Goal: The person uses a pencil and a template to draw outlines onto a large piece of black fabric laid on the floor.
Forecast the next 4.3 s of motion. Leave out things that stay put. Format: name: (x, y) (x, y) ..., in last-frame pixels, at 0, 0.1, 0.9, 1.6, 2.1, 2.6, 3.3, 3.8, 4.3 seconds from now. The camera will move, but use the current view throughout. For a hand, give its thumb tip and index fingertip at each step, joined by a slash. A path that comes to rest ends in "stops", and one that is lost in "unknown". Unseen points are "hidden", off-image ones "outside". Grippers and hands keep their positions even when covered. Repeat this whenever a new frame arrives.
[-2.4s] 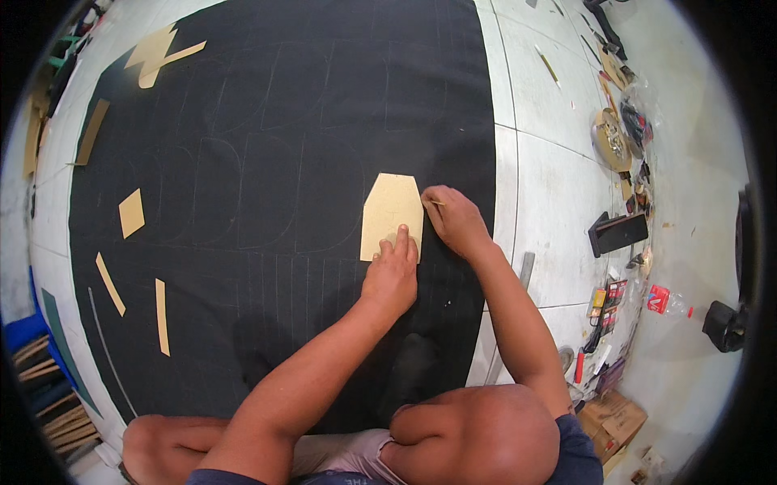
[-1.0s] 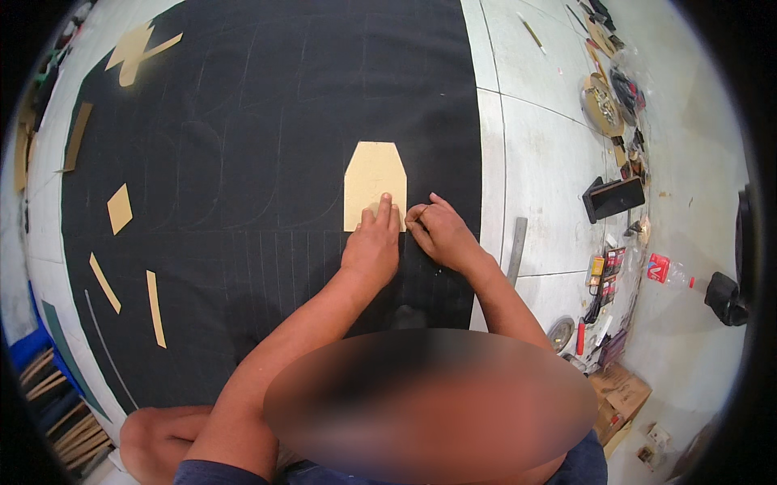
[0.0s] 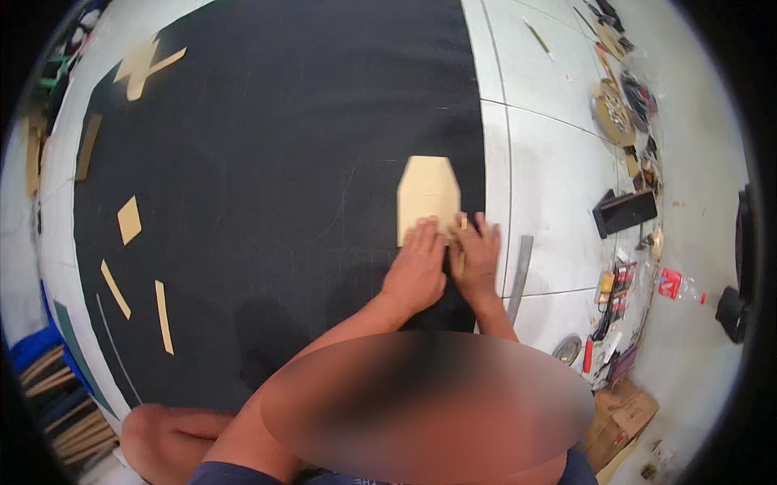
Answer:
thin yellow pencil: (463, 238) (467, 236) (473, 242) (496, 244) hidden hidden (489, 244) (434, 187) (418, 188)
left hand: (431, 269)/(432, 230) (441, 267)/(442, 230) (443, 282)/(442, 248) (440, 288)/(440, 247) (440, 288)/(440, 248) (442, 288)/(441, 249) (443, 283)/(441, 245) (445, 271)/(442, 237) (443, 265)/(441, 233)
right hand: (445, 247)/(443, 228) (456, 244)/(454, 226) (460, 248)/(459, 233) (476, 239)/(487, 222) unknown

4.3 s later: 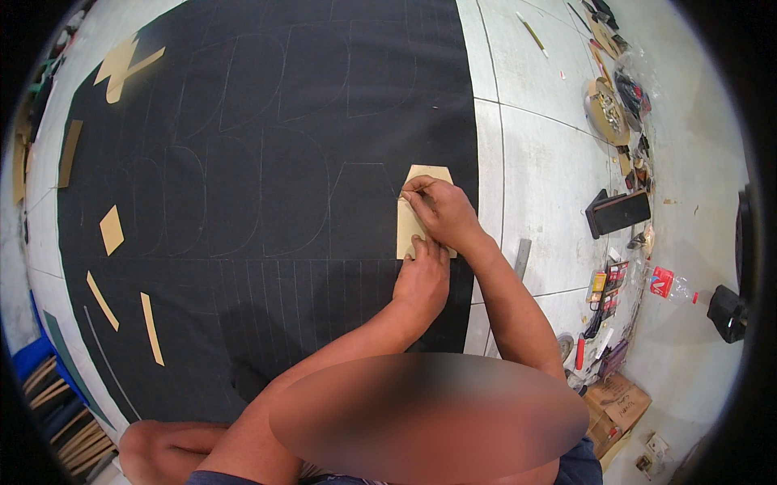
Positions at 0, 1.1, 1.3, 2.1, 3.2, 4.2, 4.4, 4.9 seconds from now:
thin yellow pencil: (412, 193) (432, 156) (436, 160) (470, 171) (469, 229) (465, 255) (467, 232) (468, 208)
right hand: (408, 193)/(408, 190) (422, 158)/(424, 156) (430, 162)/(431, 157) (459, 170)/(458, 165) (463, 225)/(463, 219) (461, 255)/(462, 250) (465, 234)/(466, 228) (464, 207)/(462, 204)

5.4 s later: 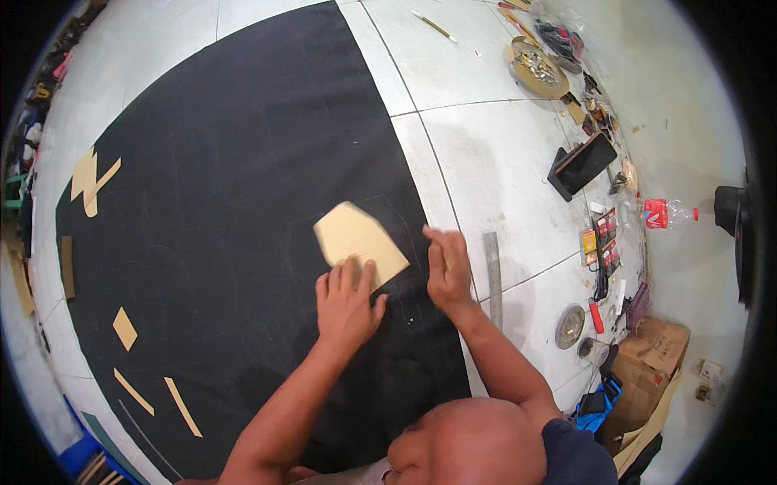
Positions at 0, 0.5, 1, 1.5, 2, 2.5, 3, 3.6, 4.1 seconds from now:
tapered tan cardboard template: (359, 246) (333, 249) (351, 167) (357, 171) (354, 173) (344, 166) (358, 155) (373, 154) (373, 155)
thin yellow pencil: (392, 247) (366, 269) (392, 203) (409, 204) (391, 190) (378, 159) (383, 169) (445, 147) (416, 169)
left hand: (382, 297)/(369, 262) (345, 294)/(343, 271) (321, 310)/(319, 292) (323, 312)/(322, 294) (343, 264)/(338, 240) (334, 281)/(332, 260) (332, 286)/(327, 262) stops
right hand: (428, 244)/(425, 231) (364, 290)/(359, 269) (385, 200)/(377, 183) (403, 204)/(394, 187) (382, 196)/(375, 174) (360, 175)/(359, 156) (367, 180)/(368, 157) (428, 144)/(427, 130) (400, 173)/(397, 158)

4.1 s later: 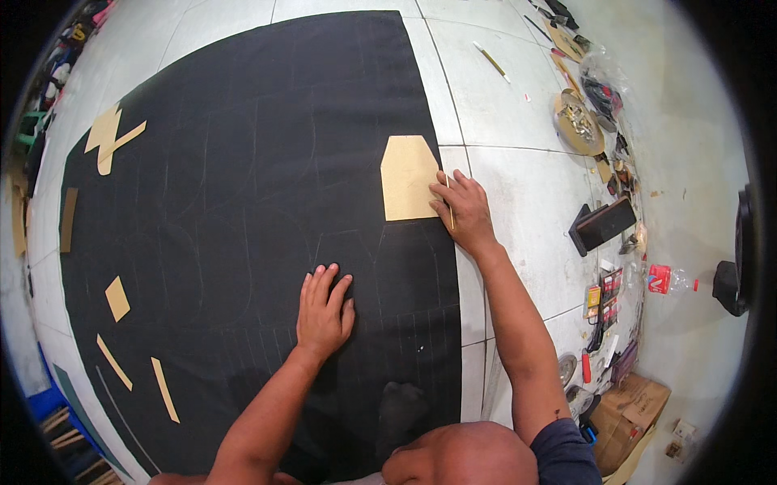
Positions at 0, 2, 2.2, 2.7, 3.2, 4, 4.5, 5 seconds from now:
thin yellow pencil: (450, 202) (450, 218) stops
left hand: (347, 303)/(346, 279) (377, 215)/(375, 186) stops
right hand: (435, 203)/(435, 188) (433, 221)/(434, 205) stops

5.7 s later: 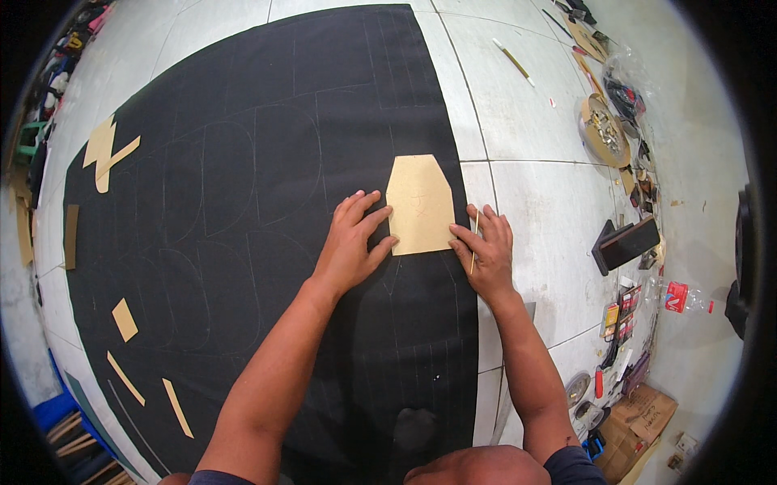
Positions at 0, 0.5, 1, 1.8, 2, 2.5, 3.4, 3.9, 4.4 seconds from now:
thin yellow pencil: (475, 241) (475, 241) (475, 242) (474, 240) (477, 239) (474, 242) (424, 258) (426, 260) (469, 254)
left hand: (392, 240)/(387, 208) (391, 240)/(388, 209) (392, 241)/(388, 209) (286, 287)/(284, 268) (410, 252)/(415, 223) (435, 242)/(432, 224) (398, 241)/(431, 212) (397, 236)/(430, 213) (398, 234)/(429, 216)
right hand: (454, 244)/(454, 228) (454, 243)/(455, 227) (454, 243)/(455, 228) (453, 240)/(456, 224) (457, 238)/(459, 223) (455, 244)/(455, 228) (411, 262)/(413, 255) (415, 264)/(415, 257) (455, 257)/(457, 251)

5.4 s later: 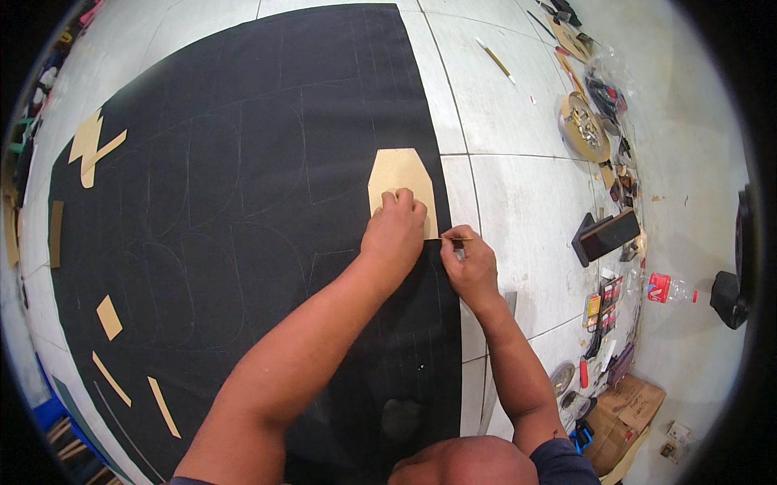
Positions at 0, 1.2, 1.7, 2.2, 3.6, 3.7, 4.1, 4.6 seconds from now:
thin yellow pencil: (458, 239) (383, 237) (386, 185) (390, 167) (400, 140) (415, 139) (436, 142) (432, 155)
left hand: (414, 226)/(411, 210) (441, 241)/(421, 200) (450, 248)/(422, 208) (449, 246)/(419, 200) (446, 249)/(416, 204) (448, 248)/(416, 204) (434, 235)/(415, 202) (414, 218)/(412, 185)
right hand: (446, 243)/(448, 237) (382, 243)/(381, 238) (379, 191)/(382, 189) (382, 172)/(381, 171) (394, 144)/(395, 140) (409, 143)/(409, 140) (425, 144)/(424, 141) (427, 157)/(427, 152)

